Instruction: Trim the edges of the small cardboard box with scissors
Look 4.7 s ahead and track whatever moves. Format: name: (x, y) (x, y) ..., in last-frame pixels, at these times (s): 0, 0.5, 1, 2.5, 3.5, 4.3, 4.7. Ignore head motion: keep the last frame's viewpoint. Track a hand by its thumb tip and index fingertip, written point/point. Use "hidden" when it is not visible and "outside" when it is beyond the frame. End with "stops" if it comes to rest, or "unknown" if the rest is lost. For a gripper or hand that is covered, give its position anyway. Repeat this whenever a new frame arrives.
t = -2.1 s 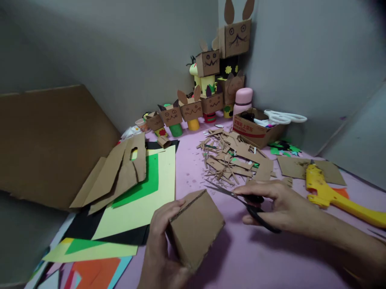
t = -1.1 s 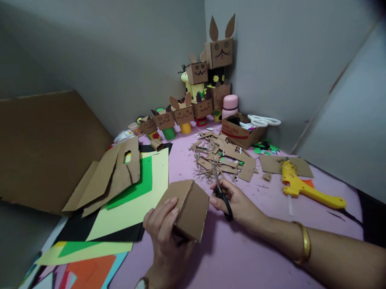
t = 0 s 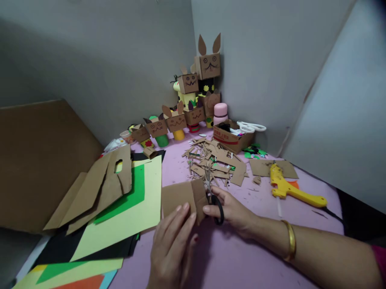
small cardboard box: (184, 203) (193, 235) (204, 240) (181, 228) (198, 237) (188, 230) (178, 222)
black-handled scissors: (212, 199) (212, 216) (221, 193) (217, 204) (222, 205) (223, 194) (223, 188)
left hand: (187, 234)/(195, 216) (185, 239)/(174, 204) (209, 269)/(192, 215) (191, 244)/(164, 207) (209, 270)/(177, 217) (201, 272)/(161, 216) (188, 256)/(155, 212)
right hand: (202, 212)/(199, 196) (207, 233)/(196, 206) (206, 205)/(202, 189) (217, 214)/(205, 200) (217, 208)/(210, 196) unknown

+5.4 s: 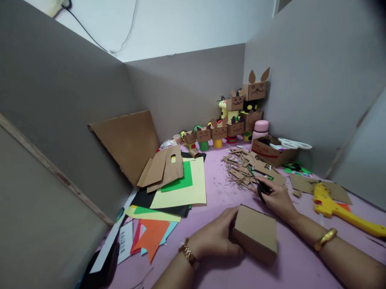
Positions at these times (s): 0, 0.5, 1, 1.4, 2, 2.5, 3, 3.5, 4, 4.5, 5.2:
small cardboard box: (255, 233) (253, 230) (253, 230) (253, 230) (253, 230) (247, 220) (243, 218) (244, 224) stops
black-handled scissors: (259, 186) (259, 186) (260, 185) (260, 187) (258, 185) (256, 185) (256, 198) (256, 205) stops
stack of colored paper sheets: (181, 187) (181, 187) (182, 175) (186, 174) (187, 185) (187, 185) (187, 185) (187, 185) (186, 174) (190, 179) (187, 178)
left hand: (246, 260)/(251, 215) (193, 209)/(193, 189) (174, 187)/(170, 185) (175, 187)/(172, 181) (206, 198)/(199, 176) (255, 233)/(235, 201) (249, 229)/(231, 199) (196, 209)/(196, 188) (174, 185)/(172, 179) (185, 207)/(189, 188) unknown
right hand: (254, 188)/(253, 179) (253, 187)/(252, 179) (253, 187)/(252, 179) (254, 188)/(252, 179) (253, 184)/(251, 178) (247, 184)/(245, 178) (246, 203)/(237, 192) (247, 214)/(237, 203) stops

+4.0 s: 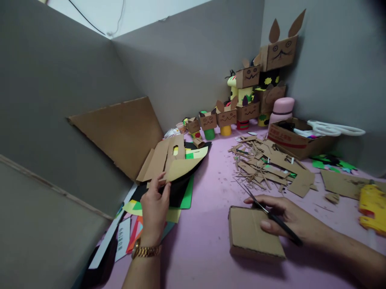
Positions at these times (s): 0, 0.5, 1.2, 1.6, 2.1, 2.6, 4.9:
small cardboard box: (253, 234) (253, 233) (254, 234) (254, 235) (254, 234) (255, 234) (250, 217)
black-handled scissors: (271, 215) (272, 215) (273, 216) (273, 217) (272, 216) (272, 216) (261, 207)
stack of colored paper sheets: (183, 170) (187, 175) (184, 174) (183, 174) (183, 171) (182, 169) (183, 179)
left hand: (169, 183)/(168, 176) (184, 206)/(188, 185) unknown
right hand: (257, 224)/(244, 206) (256, 224)/(244, 206) (257, 224)/(244, 207) (258, 224)/(245, 206) (256, 224)/(245, 206) (257, 224)/(245, 206) (254, 225)/(239, 200)

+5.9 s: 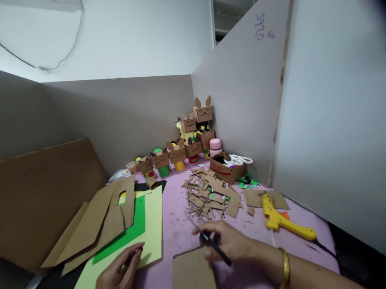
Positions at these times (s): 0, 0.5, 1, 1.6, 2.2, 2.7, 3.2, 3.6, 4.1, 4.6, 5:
small cardboard box: (194, 271) (194, 271) outside outside outside outside outside outside outside outside outside
black-handled scissors: (211, 244) (212, 233) (213, 238) (220, 233) (220, 226) (221, 239) (224, 222) (227, 211) (225, 215) (224, 218) (225, 223)
left hand: (142, 252)/(144, 247) (146, 257)/(147, 241) outside/(183, 246) outside/(186, 250) outside/(186, 251) outside/(188, 251) outside/(181, 252) outside outside (179, 233)/(177, 224) (127, 282)/(123, 259)
right hand: (202, 261)/(194, 237) (200, 240)/(199, 233) (201, 243)/(200, 240) (207, 233)/(207, 227) (208, 228)/(209, 222) (210, 249)/(208, 241) unknown

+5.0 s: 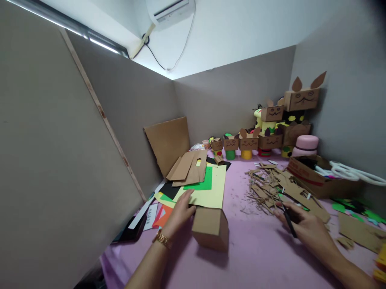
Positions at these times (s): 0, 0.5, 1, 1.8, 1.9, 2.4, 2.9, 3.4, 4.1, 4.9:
small cardboard box: (210, 228) (228, 242) stops
stack of colored paper sheets: (202, 187) (202, 187) (200, 174) (205, 176) (204, 173) (205, 175) (206, 182) (202, 175) (203, 176) (201, 171)
left hand: (200, 202)/(199, 191) (208, 216)/(204, 196) (188, 183)/(187, 179) (196, 193)/(196, 186) (193, 187)/(193, 181) (192, 186)/(192, 178) (191, 202)/(193, 195) (187, 192)/(187, 187) (189, 195)/(189, 191) (186, 183)/(186, 180)

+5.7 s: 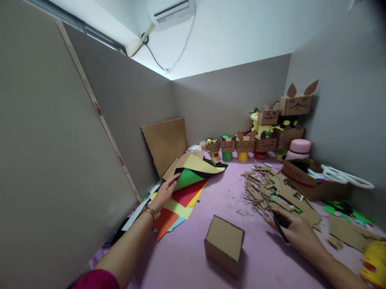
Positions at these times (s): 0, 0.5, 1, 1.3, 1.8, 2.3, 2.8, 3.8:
small cardboard box: (224, 245) (224, 245) (224, 245) (224, 245) (224, 245) (224, 245) (224, 245) (240, 218)
stack of colored paper sheets: (198, 172) (198, 176) (201, 188) (200, 185) (195, 187) (193, 192) (194, 192) (194, 186)
left hand: (181, 182)/(182, 177) (179, 185)/(178, 180) (198, 206)/(200, 193) (206, 204)/(208, 196) (194, 200)/(195, 195) (190, 208)/(191, 201) (191, 208)/(192, 201) (246, 232)/(233, 200)
right hand: (267, 218)/(267, 212) (267, 218)/(267, 213) (266, 217)/(266, 211) (265, 216)/(265, 211) (266, 216)/(264, 211) (265, 218)/(265, 212) (266, 221)/(266, 214) (267, 239)/(253, 201)

